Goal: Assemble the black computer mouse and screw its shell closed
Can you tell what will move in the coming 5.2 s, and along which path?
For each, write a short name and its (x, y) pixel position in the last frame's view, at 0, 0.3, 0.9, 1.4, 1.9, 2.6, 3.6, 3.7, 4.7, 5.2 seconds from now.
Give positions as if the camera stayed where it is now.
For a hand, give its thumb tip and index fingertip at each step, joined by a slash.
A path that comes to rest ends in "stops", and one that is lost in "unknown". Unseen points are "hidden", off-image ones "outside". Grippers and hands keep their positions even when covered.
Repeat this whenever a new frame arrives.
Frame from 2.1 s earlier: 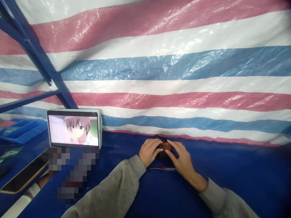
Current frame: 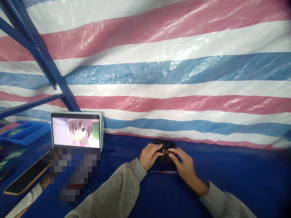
small green and brown circuit board: (166, 151) (167, 153) (166, 149) (166, 149) (166, 148) (168, 152) (166, 156) stops
left hand: (162, 153)/(163, 147) (165, 156)/(166, 145) (164, 152)/(162, 144) (165, 153)/(163, 144) (163, 153)/(164, 143) (163, 155)/(164, 148) (163, 157)/(163, 153) (162, 156)/(162, 152) (163, 157)/(162, 152) (163, 154)/(163, 141)
right hand: (171, 154)/(169, 151) (174, 152)/(171, 155) (171, 154)/(170, 145) (171, 154)/(170, 145) (171, 154)/(171, 148) (174, 151)/(173, 159) (176, 151)/(172, 155) (176, 151)/(172, 155) (173, 150)/(170, 149) (175, 144)/(174, 147)

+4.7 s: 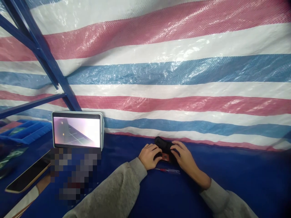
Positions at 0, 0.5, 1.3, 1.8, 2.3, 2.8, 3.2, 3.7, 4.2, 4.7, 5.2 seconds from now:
black mouse top shell: (165, 145) (167, 148) (166, 154) (166, 156) (166, 157) (166, 156) (165, 156) (166, 151) (165, 155) stops
black mouse base: (170, 161) (171, 160) hidden hidden hidden hidden hidden (166, 147) (165, 151) stops
small screwdriver with clear and red handle: (166, 170) (166, 170) (166, 170) (166, 170) (166, 170) (166, 170) (166, 170) (166, 170) (166, 170) (165, 163) (166, 138)
left hand: (163, 157)/(162, 153) (163, 154)/(163, 141) (166, 161)/(164, 142) (163, 166)/(163, 141) (163, 166)/(163, 141) (163, 166)/(164, 143) (163, 164)/(163, 142) (162, 152)/(162, 143) (165, 157)/(165, 147) (156, 144)/(159, 142) (159, 147)/(159, 144)
right hand: (173, 150)/(171, 150) (175, 145)/(174, 147) (171, 158)/(165, 146) (169, 160)/(163, 150) (170, 161)/(163, 151) (170, 161)/(163, 151) (170, 161)/(163, 150) (171, 154)/(167, 147) (173, 156)/(175, 158) (174, 162)/(174, 162) (170, 134)/(170, 135)

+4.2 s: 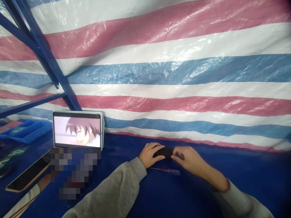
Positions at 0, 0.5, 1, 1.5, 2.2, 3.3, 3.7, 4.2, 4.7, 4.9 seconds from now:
small screwdriver with clear and red handle: (166, 170) (165, 164) (166, 138) (166, 138) (167, 139) (178, 138) (177, 140) (176, 142) (177, 144) (177, 144)
left hand: (165, 157)/(165, 147) (156, 144)/(160, 142) (159, 148)/(159, 144) (158, 146)/(158, 148) (159, 148)/(158, 150) (164, 158)/(166, 150) stops
right hand: (173, 156)/(175, 158) (174, 162)/(174, 163) (170, 134)/(171, 135) (171, 136)/(171, 136) (172, 136)/(172, 136) (181, 134)/(180, 134) (179, 135)/(178, 136) (178, 137)/(177, 139) (177, 137)/(176, 141) (175, 136)/(175, 139)

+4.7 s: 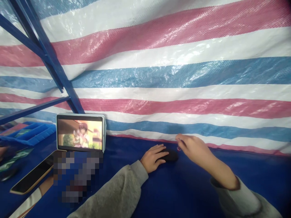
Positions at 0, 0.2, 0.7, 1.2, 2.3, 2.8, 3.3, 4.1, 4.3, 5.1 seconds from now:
right hand: (179, 139)/(178, 144) (177, 139)/(177, 142) (178, 138)/(177, 140) (178, 139)/(176, 139) (174, 140)/(174, 139) (174, 140)/(175, 140) (172, 143)/(173, 141) (174, 140)/(177, 139) (177, 138)/(177, 140) (176, 139)/(174, 137)

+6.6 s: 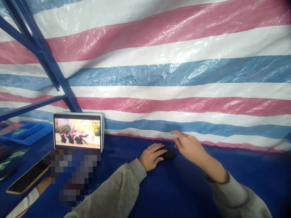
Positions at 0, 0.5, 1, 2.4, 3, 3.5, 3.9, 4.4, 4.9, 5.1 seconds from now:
right hand: (175, 137)/(171, 134) (174, 137)/(172, 134) (174, 137)/(173, 136) (178, 137)/(172, 131) (172, 138)/(177, 139) (176, 138)/(172, 134) (172, 138)/(174, 140) (175, 137)/(172, 136) (177, 139)/(175, 140) (175, 137)/(172, 136)

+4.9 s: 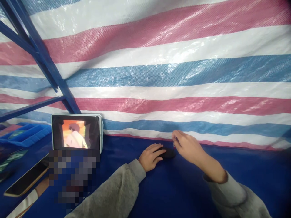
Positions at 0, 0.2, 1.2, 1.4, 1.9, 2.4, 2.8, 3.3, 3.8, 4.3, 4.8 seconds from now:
black mouse top shell: (167, 157) (167, 157) (167, 157) (167, 158) (167, 158) (166, 157) (166, 156) (164, 153) (163, 149) (166, 154) (166, 154)
black mouse base: (168, 153) (168, 153) (168, 153) (168, 153) (168, 154) (167, 153) (167, 152) (164, 148) (165, 146) hidden hidden
small screwdriver with clear and red handle: (175, 145) (174, 145) (175, 146) (175, 146) (175, 146) (175, 145) (176, 143) (171, 170) (169, 174) stops
right hand: (176, 139)/(173, 140) (174, 137)/(171, 136) (169, 139)/(171, 137) (169, 139)/(171, 136) (170, 137)/(172, 135) (172, 136)/(171, 133) (173, 136)/(173, 137) (180, 166)/(172, 167) (176, 170)/(172, 166) (171, 158)/(168, 149) (170, 159)/(168, 149)

